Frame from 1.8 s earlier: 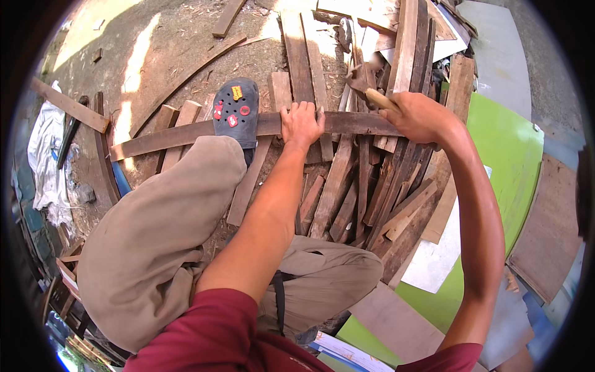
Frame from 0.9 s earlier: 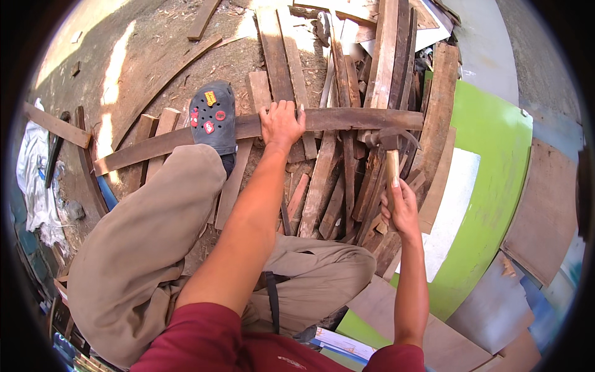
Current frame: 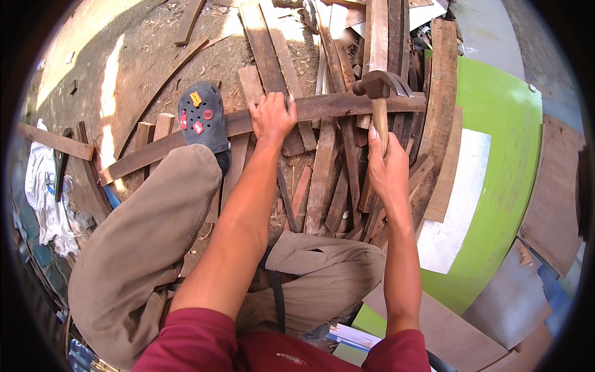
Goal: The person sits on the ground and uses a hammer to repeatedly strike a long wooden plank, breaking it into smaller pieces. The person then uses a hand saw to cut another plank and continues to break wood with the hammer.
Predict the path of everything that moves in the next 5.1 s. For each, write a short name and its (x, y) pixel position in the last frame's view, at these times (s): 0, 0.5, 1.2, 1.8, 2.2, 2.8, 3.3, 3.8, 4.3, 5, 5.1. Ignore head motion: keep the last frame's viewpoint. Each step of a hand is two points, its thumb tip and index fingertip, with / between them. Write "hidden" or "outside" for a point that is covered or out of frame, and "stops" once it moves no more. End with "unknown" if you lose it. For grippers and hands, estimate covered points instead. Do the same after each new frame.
claw hammer with wooden handle: (379, 110) (369, 123) (363, 124) (373, 136) (351, 143) (344, 152) (377, 163) (314, 211) (373, 170) (302, 196) (311, 189)
long dark brown wooden plank: (260, 118) (260, 120) (258, 120) (258, 119) (258, 119) (269, 117) (273, 117) stops
right hand: (372, 131)/(375, 145) (371, 139)/(378, 151) (362, 146)/(374, 155) (363, 152)/(371, 153) (346, 160)/(359, 157) (345, 175)/(359, 177) (364, 175)/(358, 186) (314, 215)/(310, 219) (357, 188)/(354, 193) (300, 196)/(300, 196) (315, 178)/(315, 180)

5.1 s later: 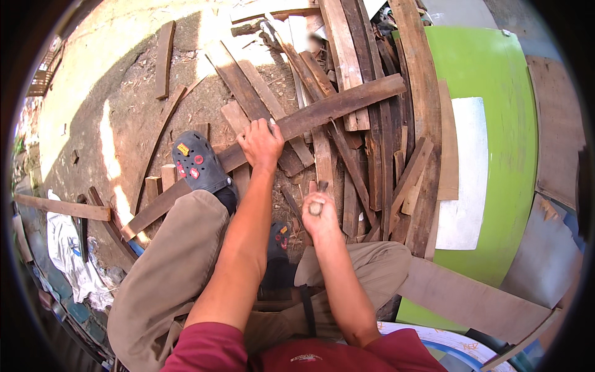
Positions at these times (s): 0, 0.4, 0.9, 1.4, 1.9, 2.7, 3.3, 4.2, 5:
claw hammer with wooden handle: (317, 201) (326, 204) (393, 142) (365, 130) (364, 118) (351, 115) (332, 136) (343, 162) (359, 151)
long dark brown wooden plank: (262, 139) (259, 140) (260, 140) (258, 139) (250, 142) (254, 142) (253, 144) (260, 137) (262, 138)
right hand: (318, 190)/(318, 192) (326, 193)/(324, 191) (368, 164)/(368, 169) (349, 141)/(347, 154) (351, 134)/(349, 147) (341, 135)/(351, 145) (333, 152)/(351, 155) (338, 174)/(333, 186) (350, 165)/(344, 175)

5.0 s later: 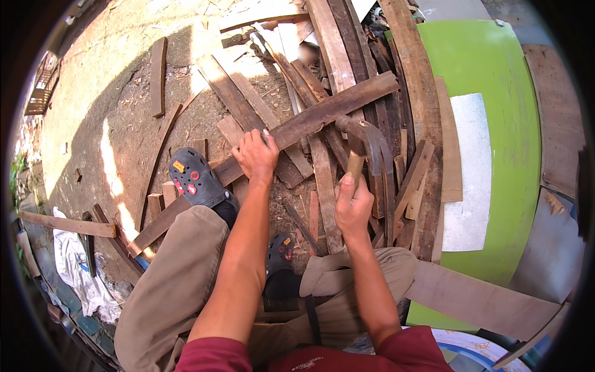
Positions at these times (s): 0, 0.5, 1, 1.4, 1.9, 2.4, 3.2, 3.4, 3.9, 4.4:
claw hammer with wooden handle: (357, 159) (332, 163) (330, 167) (317, 170) (359, 177) (330, 157) (322, 163) (332, 159) (315, 161) (333, 138)
right hand: (348, 175)/(343, 185) (332, 167)/(313, 180) (337, 169)/(316, 177) (326, 176)/(302, 185) (363, 184)/(336, 188) (335, 162)/(316, 176) (324, 171)/(308, 188) (330, 165)/(314, 179) (316, 174)/(306, 194) (330, 156)/(328, 168)

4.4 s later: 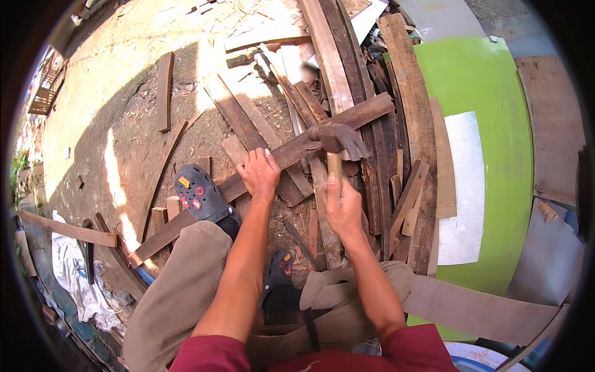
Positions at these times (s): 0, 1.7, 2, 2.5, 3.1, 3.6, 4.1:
claw hammer with wooden handle: (334, 160) (333, 160) (351, 194) (330, 252) (330, 246) (332, 244) (326, 242)
long dark brown wooden plank: (263, 166) (258, 173) (259, 175) (259, 163) (246, 165) (265, 187) (279, 196)
left hand: (269, 148)/(264, 150) (272, 154)/(268, 155) (276, 152)/(267, 155) (279, 145)/(260, 148) (274, 134)/(256, 145) (291, 163)/(272, 167) (287, 210)/(281, 183)
right hand: (331, 177)/(329, 187) (340, 168)/(361, 185) (346, 209)/(349, 223) (321, 256)/(321, 264) (320, 251)/(319, 256) (321, 248)/(320, 255) (319, 242)/(320, 248)

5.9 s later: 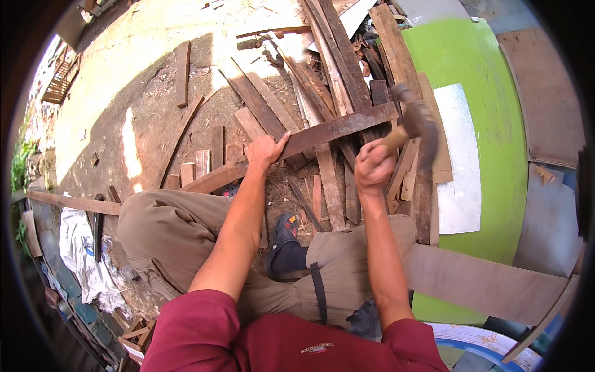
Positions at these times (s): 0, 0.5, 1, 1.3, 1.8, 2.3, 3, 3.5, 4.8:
claw hammer with wooden handle: (399, 136) (398, 114) (348, 220) (356, 216) (350, 229) (351, 238) (324, 218) (295, 167) (318, 151)
long dark brown wooden plank: (279, 150) (277, 149) (274, 149) (271, 157) (266, 165) (286, 161) (283, 167) (283, 167) (297, 160)
left hand: (286, 135)/(268, 148) (271, 129)/(260, 132) (288, 145)/(269, 141) (289, 158)/(275, 143) (284, 175)/(275, 150) (296, 165)/(284, 149) (306, 197)/(302, 176) (306, 185)/(300, 177) (304, 168)/(295, 159)
right hand: (374, 144)/(367, 146) (367, 129)/(362, 134) (345, 223)/(336, 235) (351, 219)/(341, 230) (348, 229)/(338, 240) (349, 236)/(338, 244) (321, 220)/(316, 226) (348, 208)/(328, 212) (368, 226)/(356, 230)

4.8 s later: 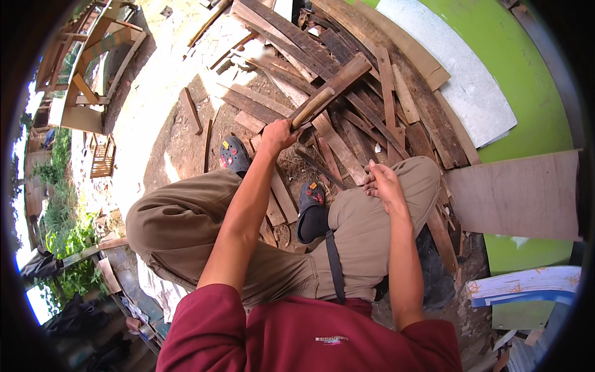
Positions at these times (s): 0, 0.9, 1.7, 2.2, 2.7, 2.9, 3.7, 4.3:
claw hammer with wooden handle: (305, 113) (312, 102) (307, 106) (316, 92) (311, 82) (297, 86) (325, 82) (328, 83)
long dark brown wooden plank: (289, 128) (294, 125) (305, 114) stops
left hand: (298, 132)/(290, 129) (312, 123)/(291, 125) (313, 119)/(302, 113) (334, 88)/(326, 88) (329, 79)/(312, 85) (318, 80)/(306, 93) (338, 84)/(323, 91) (346, 79)/(323, 91)

